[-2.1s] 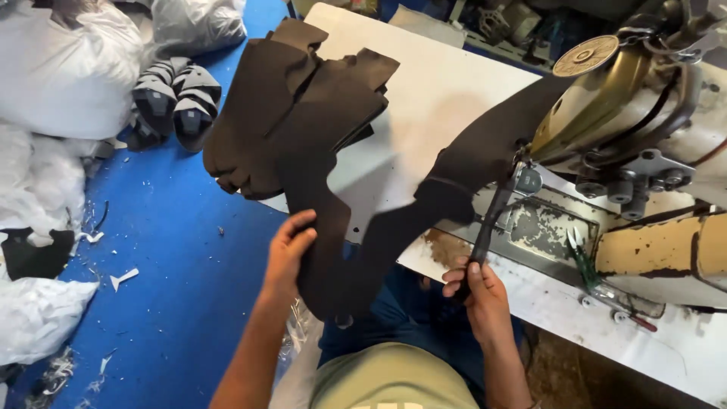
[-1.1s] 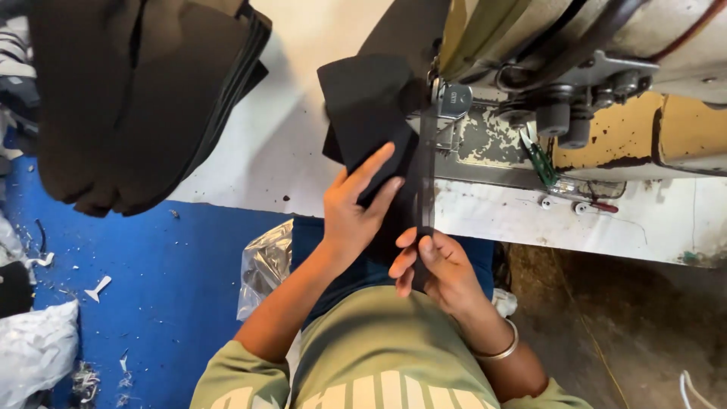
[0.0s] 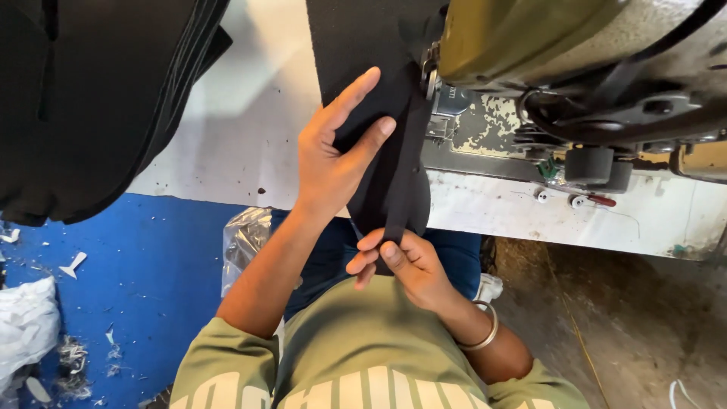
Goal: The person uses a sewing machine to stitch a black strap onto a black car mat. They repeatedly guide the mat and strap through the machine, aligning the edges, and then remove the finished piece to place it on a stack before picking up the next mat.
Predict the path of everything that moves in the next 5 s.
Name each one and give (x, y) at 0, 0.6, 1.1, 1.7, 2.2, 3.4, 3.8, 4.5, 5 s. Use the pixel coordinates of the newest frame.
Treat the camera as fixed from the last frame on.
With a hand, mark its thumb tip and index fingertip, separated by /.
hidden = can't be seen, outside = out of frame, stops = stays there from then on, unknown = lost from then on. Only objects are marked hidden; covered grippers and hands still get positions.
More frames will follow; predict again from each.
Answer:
black strap: (404, 187) (398, 209) (399, 207) (395, 207) (392, 214) (400, 201) (404, 195) (410, 184) (408, 189)
black notched mat piece: (381, 131) (368, 98) (379, 99) (375, 99) (417, 144) (406, 118) (414, 106) (411, 111) (402, 105)
left hand: (390, 126)/(373, 76) (411, 157)/(422, 132) (415, 151)/(426, 136) (409, 158)/(421, 144) (410, 163)/(420, 144) (421, 158)/(427, 134) (420, 152)/(432, 128) (415, 161)/(427, 137) (396, 151)/(414, 125)
right hand: (389, 248)/(365, 247) (444, 216)/(437, 213) outside (593, 195)/(558, 194) (443, 203)/(455, 174) (452, 165)/(458, 140) (435, 168)/(438, 147) (382, 184)/(389, 160) (334, 142)/(363, 126)

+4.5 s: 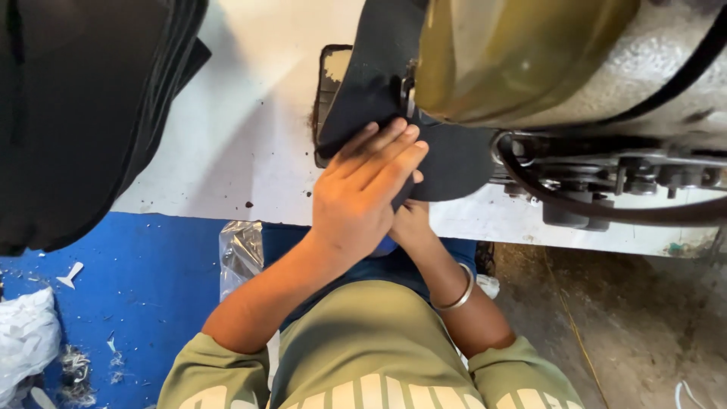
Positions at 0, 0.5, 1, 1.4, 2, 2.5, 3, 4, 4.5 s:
black strap: (402, 195) (400, 200) (398, 205) (398, 207) (398, 195) (393, 194) (398, 199) (389, 161) (406, 143)
black notched mat piece: (403, 108) (396, 102) (383, 101) (361, 82) (365, 96) (361, 89) (360, 84) (318, 100) (318, 100)
left hand: (407, 169)/(418, 143) (386, 158)/(404, 128) (410, 164)/(416, 138) (409, 159)/(412, 140) (400, 157)/(410, 140) (397, 155)/(409, 140) (410, 155)/(413, 142) (361, 250)/(374, 237) (274, 234)/(279, 222)
right hand: (378, 185)/(384, 158) (325, 144)/(354, 125) (485, 151)/(488, 155) (429, 151)/(446, 128) (413, 181)/(417, 150) (406, 165)/(415, 136) (408, 149)/(436, 151) (475, 90)/(464, 92) (395, 188)/(383, 185)

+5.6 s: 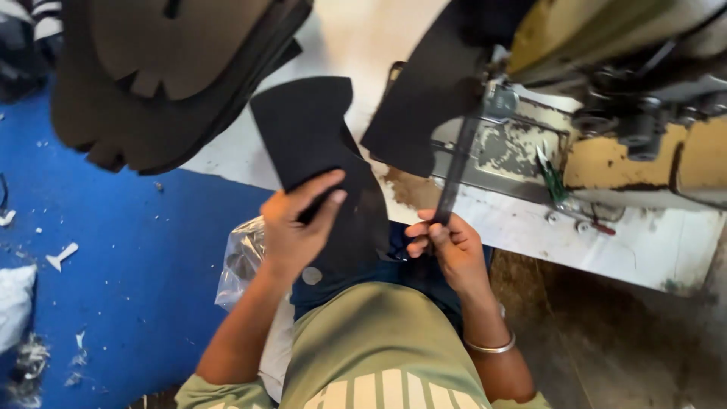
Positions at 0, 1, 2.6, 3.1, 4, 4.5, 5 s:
black strap: (457, 170) (442, 189) (465, 201) (464, 200) (461, 199) (459, 199) (469, 192)
black notched mat piece: (329, 176) (427, 122) (435, 108) (436, 107) (448, 141) (446, 131) (450, 123)
left hand: (343, 193)/(340, 172) (451, 132)/(445, 95) (468, 161)/(478, 146) (465, 161)/(479, 146) (471, 157)/(478, 144) (472, 159)/(483, 141) (472, 151)/(485, 133)
right hand: (441, 224)/(426, 213) (415, 261)/(405, 227) (709, 226)/outside (631, 234)/(592, 216) (472, 193)/(481, 170) (471, 188)/(483, 167) (464, 178)/(470, 160)

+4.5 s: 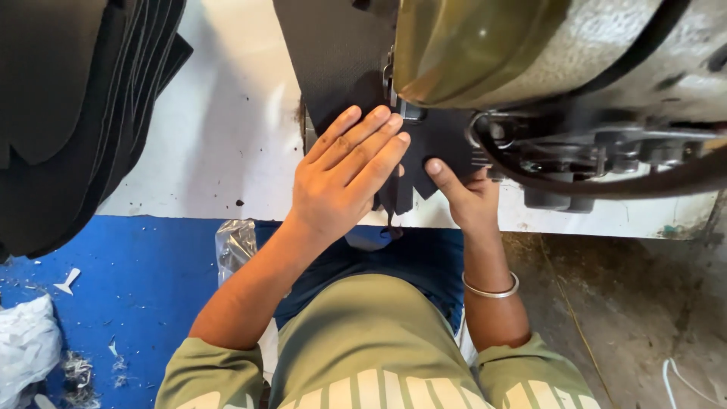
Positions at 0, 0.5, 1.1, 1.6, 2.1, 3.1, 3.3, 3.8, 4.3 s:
black strap: (390, 214) (399, 204) (386, 204) (384, 187) (376, 201) (385, 186) (380, 188) stops
black notched mat piece: (386, 108) (381, 100) (387, 105) (360, 96) (355, 90) (356, 78) (352, 82) (341, 82) (333, 78)
left hand: (399, 158)/(403, 135) (394, 150)/(402, 125) (400, 151)/(403, 131) (396, 156)/(402, 130) (384, 155)/(391, 136) (389, 145)/(401, 130) (391, 148)/(401, 131) (393, 145)/(399, 128) (390, 151)/(401, 130)
right hand: (433, 166)/(444, 137) (416, 164)/(419, 138) (371, 185)/(385, 150) (349, 157)/(349, 129) (451, 159)/(458, 144) (402, 173)/(410, 147) (399, 172)/(408, 145) (396, 156)/(411, 134) (404, 131)/(424, 142)

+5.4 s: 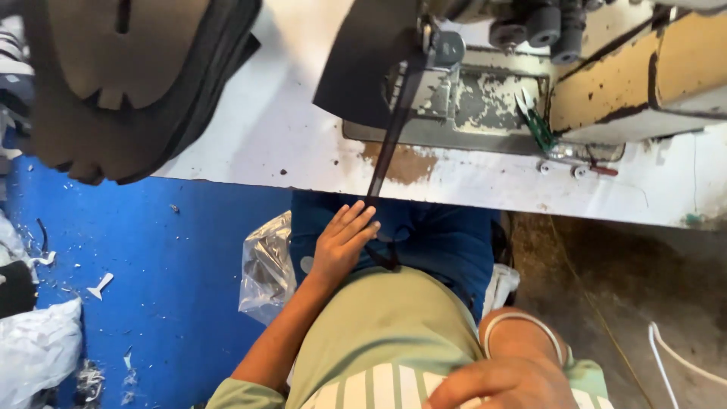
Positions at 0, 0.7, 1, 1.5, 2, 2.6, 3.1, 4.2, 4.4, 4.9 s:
black strap: (391, 142) (397, 123) (397, 123) (408, 114) (415, 106) (409, 108) (406, 127) (392, 152) (391, 147) (384, 169)
black notched mat piece: (123, 45) (123, 45) (123, 45) hidden hidden (318, 203) (310, 152) (364, 112) (364, 104) (364, 96)
left hand: (371, 232)/(376, 224) (363, 228)/(370, 219) (355, 220)/(359, 210) unknown
right hand: outside outside (449, 253)/(439, 257) (409, 120)/(402, 119) (409, 135)/(400, 132) (404, 146)/(395, 143) (404, 180)/(395, 169) (383, 206)/(372, 190) (382, 204)/(372, 188) (398, 196)/(391, 185)

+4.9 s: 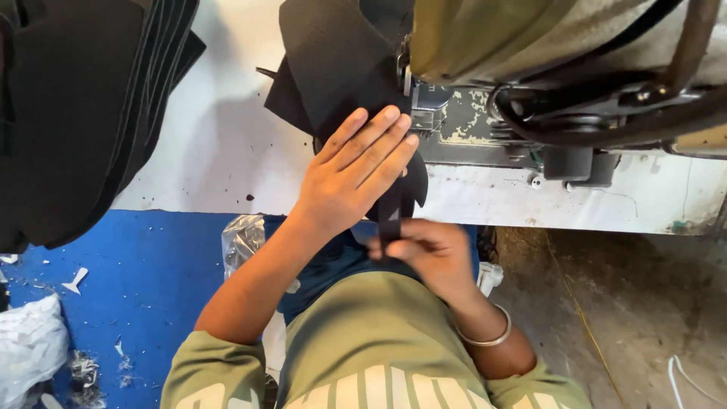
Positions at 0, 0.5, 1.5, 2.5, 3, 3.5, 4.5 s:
black strap: (390, 212) (384, 215) (390, 201) (405, 184) (395, 185) (389, 199) (398, 198)
black notched mat piece: (361, 100) (390, 147) (396, 120) (397, 108) (398, 100) (376, 97) (361, 92)
right hand: (406, 234)/(398, 219) (448, 190)/(440, 163) (446, 160)/(455, 132) (389, 183)/(401, 153) (341, 163)/(342, 135) (486, 157)/(495, 143) (411, 178)/(415, 156)

